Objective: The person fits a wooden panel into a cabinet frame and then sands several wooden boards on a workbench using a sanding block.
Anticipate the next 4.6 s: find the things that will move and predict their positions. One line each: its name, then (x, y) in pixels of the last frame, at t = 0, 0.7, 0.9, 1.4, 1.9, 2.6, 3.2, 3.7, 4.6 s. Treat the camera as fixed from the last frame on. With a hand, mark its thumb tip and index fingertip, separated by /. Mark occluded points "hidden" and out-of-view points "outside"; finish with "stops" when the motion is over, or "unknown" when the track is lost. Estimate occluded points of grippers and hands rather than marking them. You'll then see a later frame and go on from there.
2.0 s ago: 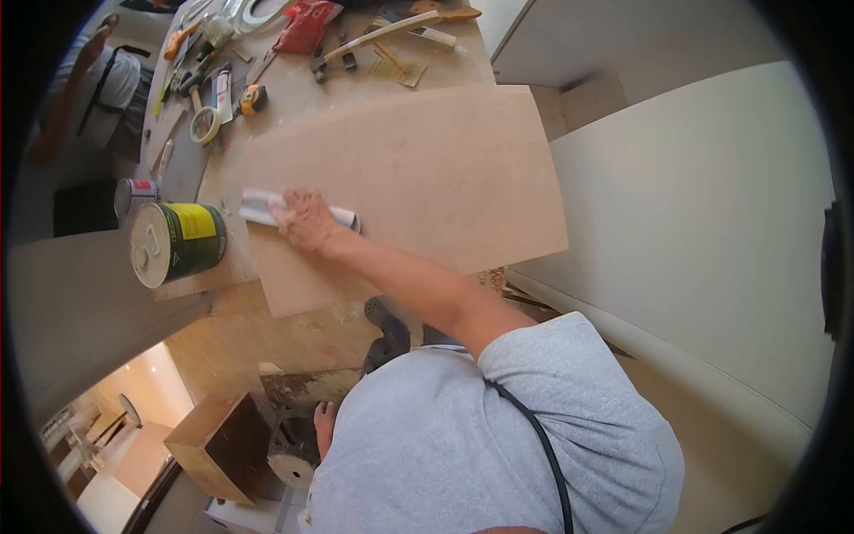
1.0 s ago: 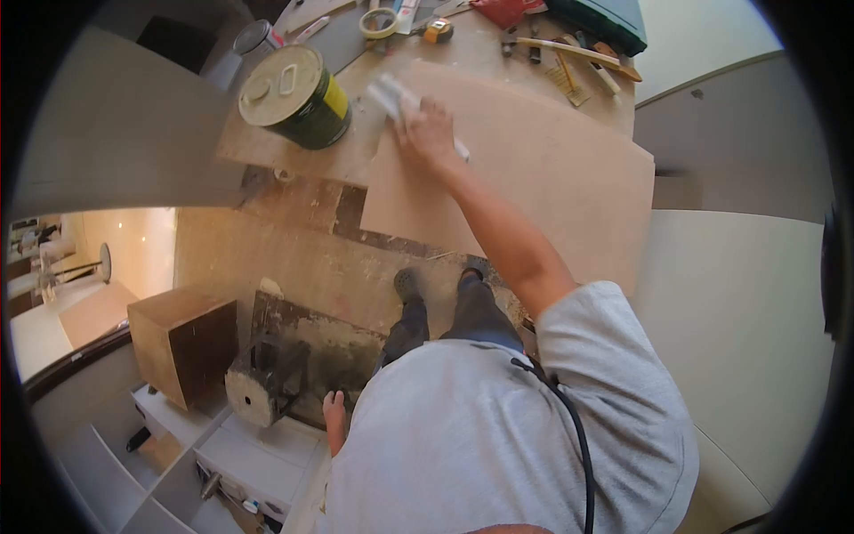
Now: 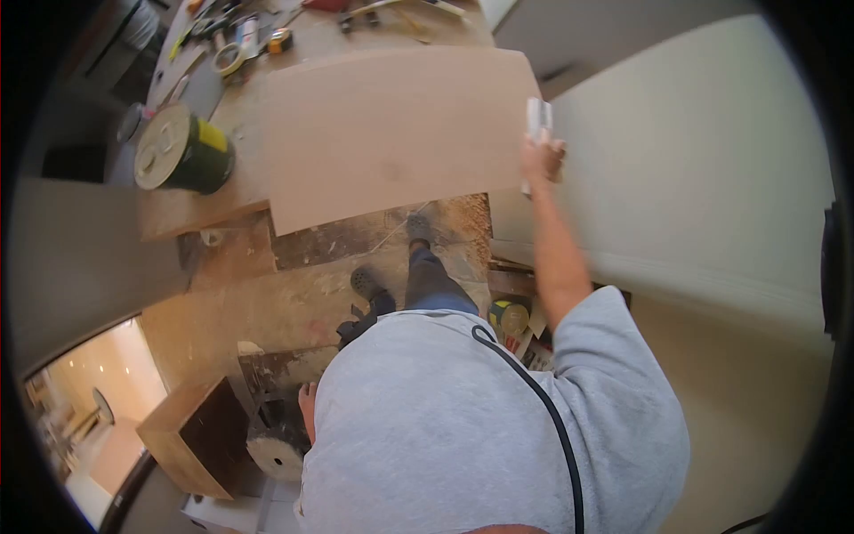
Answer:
long white sanding block: (538, 136) (573, 141) (525, 130) (333, 197) (418, 157) (393, 8) (402, 13) stops
left hand: (313, 379)/(307, 381) (303, 360)/(296, 360) (316, 371)/(310, 371) (319, 393)/(314, 392) (295, 347)/(288, 343) (298, 271)/(277, 270) (487, 87)/(478, 62) (280, 252)/(247, 250) (280, 146)/(265, 155)
right hand: (532, 131)/(543, 133) (568, 132)/(582, 126) (517, 138)/(534, 124) (328, 205)/(319, 185) (417, 160)/(420, 147) (391, 16)/(387, 3) (520, 84)/(524, 72) (357, 194)/(343, 163) (537, 99)/(541, 105)

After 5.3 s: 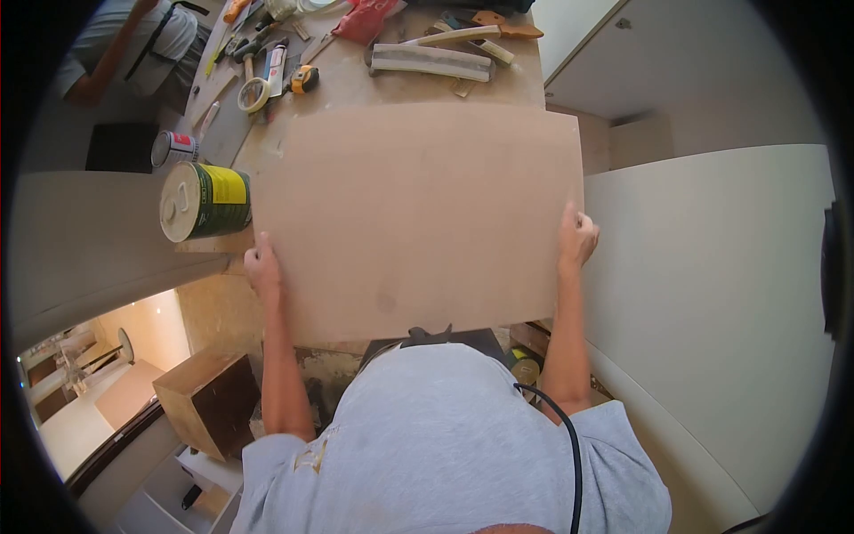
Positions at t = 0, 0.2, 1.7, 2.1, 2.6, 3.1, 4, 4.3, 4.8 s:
long white sanding block: (431, 61) (431, 61) (431, 61) (431, 61) (418, 61) (535, 151) (302, 166) (314, 125) (294, 142)
light brown wooden board: (420, 220) (416, 254) (433, 207) (418, 202) (397, 202) (387, 197) (369, 208) (357, 211) (349, 230)
left hand: (265, 231)/(267, 248) (242, 251)/(252, 251) (285, 208)/(280, 189) (285, 190)/(261, 177) (342, 235)/(318, 210) (296, 279)/(285, 265) (292, 276)/(285, 262) (293, 277)/(286, 270) (280, 318)/(285, 317)
right hand: (572, 200)/(576, 211) (603, 226)/(591, 231) (600, 221)/(606, 198) (567, 131)/(571, 119) (420, 71)/(416, 44) (519, 160)/(547, 145) (293, 175)/(303, 145) (299, 135)/(301, 111) (288, 165)/(289, 142)

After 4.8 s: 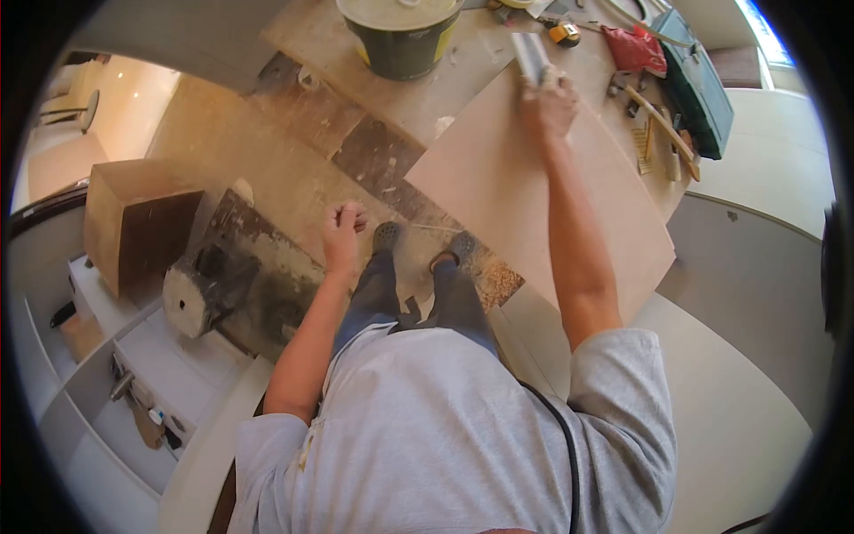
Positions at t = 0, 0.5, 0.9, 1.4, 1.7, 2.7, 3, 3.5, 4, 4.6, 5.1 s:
long white sanding block: (538, 73) (507, 140) (514, 134) (568, 248) (604, 312) (651, 308) (623, 212) (670, 272) (651, 248) (600, 275) (465, 216)
light brown wooden board: (540, 194) (540, 194) (540, 194) (572, 233) (578, 244) (590, 234) (586, 231) (580, 216) (573, 219) (565, 217) (562, 211)
left hand: (353, 201)/(356, 203) (284, 254)/(282, 250) (332, 216)/(334, 207) (434, 161)/(427, 140) (439, 162)/(426, 140) (440, 160)/(433, 150) (434, 158)/(428, 152) (436, 159)/(430, 156) (442, 160)/(439, 160) (433, 161)/(433, 155) (418, 159)/(421, 153)
right hand: (518, 83)/(537, 70) (489, 132)/(510, 115) (496, 133)/(511, 109) (558, 238)/(582, 239) (595, 302)/(606, 305) (647, 302)/(662, 307) (621, 201)/(638, 195) (663, 256)/(671, 269) (644, 233)/(657, 239) (590, 266)/(610, 260) (455, 212)/(485, 188)

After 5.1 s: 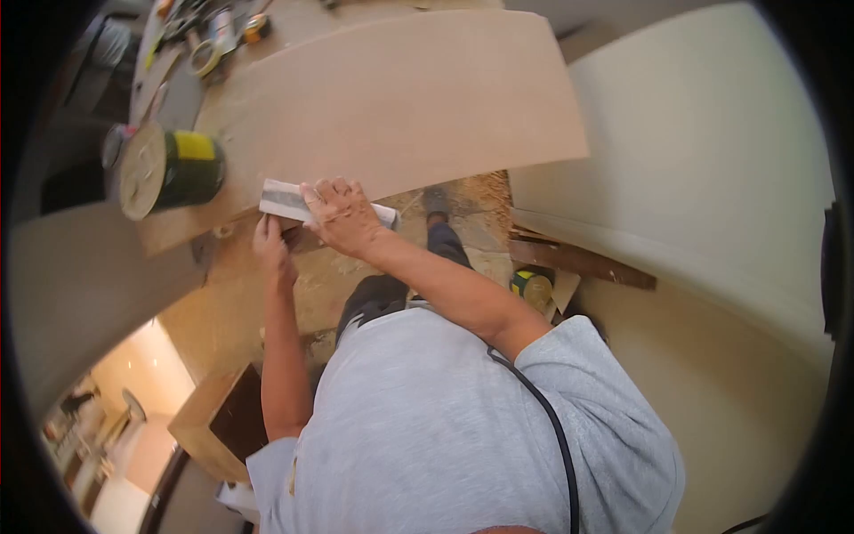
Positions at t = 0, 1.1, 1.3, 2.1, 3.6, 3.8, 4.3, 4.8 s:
long white sanding block: (324, 208) (471, 75) (285, 205) (293, 99) (571, 79) (428, 24) (569, 111) (453, 113)
left hand: (272, 213)/(276, 205) (262, 301)/(273, 292) (274, 323)/(281, 315) (302, 347)/(307, 343) (290, 326)/(295, 322) (290, 333)/(295, 329) (285, 342)/(291, 339) (286, 147)/(264, 134)
right hand: (316, 214)/(312, 178) (452, 88)/(468, 80) (271, 220)/(267, 188) (279, 104)/(284, 75) (560, 69)/(583, 74) (420, 26)/(438, 13) (555, 105)/(581, 100) (443, 129)/(439, 97)

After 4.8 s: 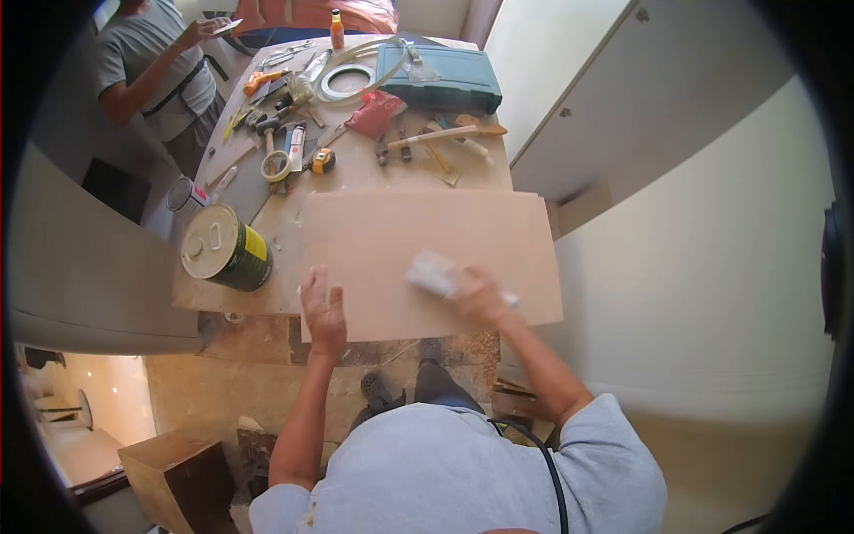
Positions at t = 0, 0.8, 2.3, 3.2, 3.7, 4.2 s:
long white sanding block: (458, 282) (471, 88) stops
light brown wooden board: (427, 267) (427, 267) (426, 269) (420, 270) (405, 266) (363, 250)
left hand: (336, 283)/(320, 266) (423, 244)/(403, 218) (309, 306)/(294, 310) (311, 326)/(309, 328) (298, 295)/(305, 316) (236, 304)/(243, 325)
right hand: (448, 294)/(449, 269) (408, 133)/(404, 123) (553, 262)/(546, 268) (547, 249)/(545, 258) (555, 246)/(553, 256) (544, 212)/(536, 223)

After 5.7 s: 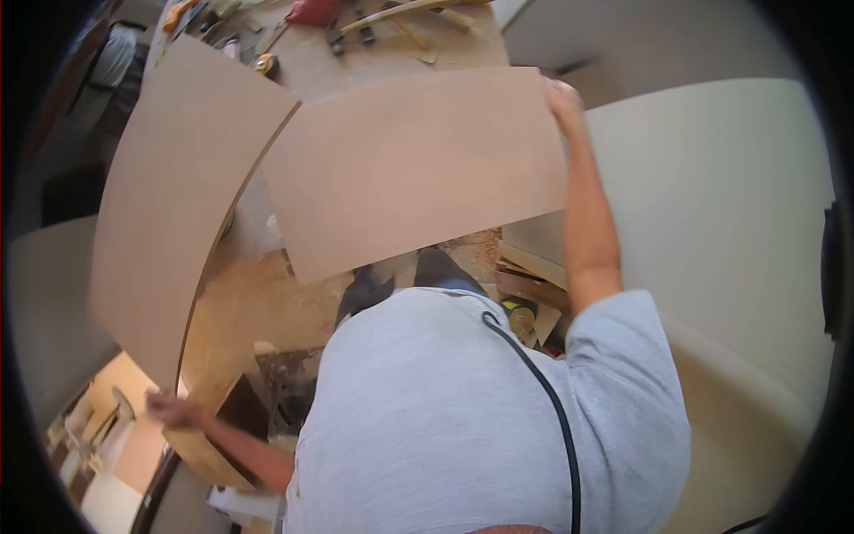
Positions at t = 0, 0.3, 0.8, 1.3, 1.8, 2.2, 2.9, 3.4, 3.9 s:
light brown wooden board with white mark: (414, 167) (416, 166) (448, 218) (473, 379) (465, 272) (445, 180) (423, 147) stops
left hand: (149, 389)/(149, 388) (269, 242)/(277, 250) (284, 283)/(299, 273) (225, 359)/(259, 337) (299, 270)/(304, 258) (291, 177)/(288, 185) (303, 143)/(287, 150) (319, 233)/(297, 221) (367, 236)/(343, 207)
right hand: (541, 74)/(547, 85) (548, 106)/(539, 117) (620, 177)/(596, 179) (706, 337)/(690, 335) (627, 253)/(619, 232) (578, 143)/(570, 140) (551, 110)/(547, 109) (405, 181)/(398, 152) (540, 82)/(557, 82)

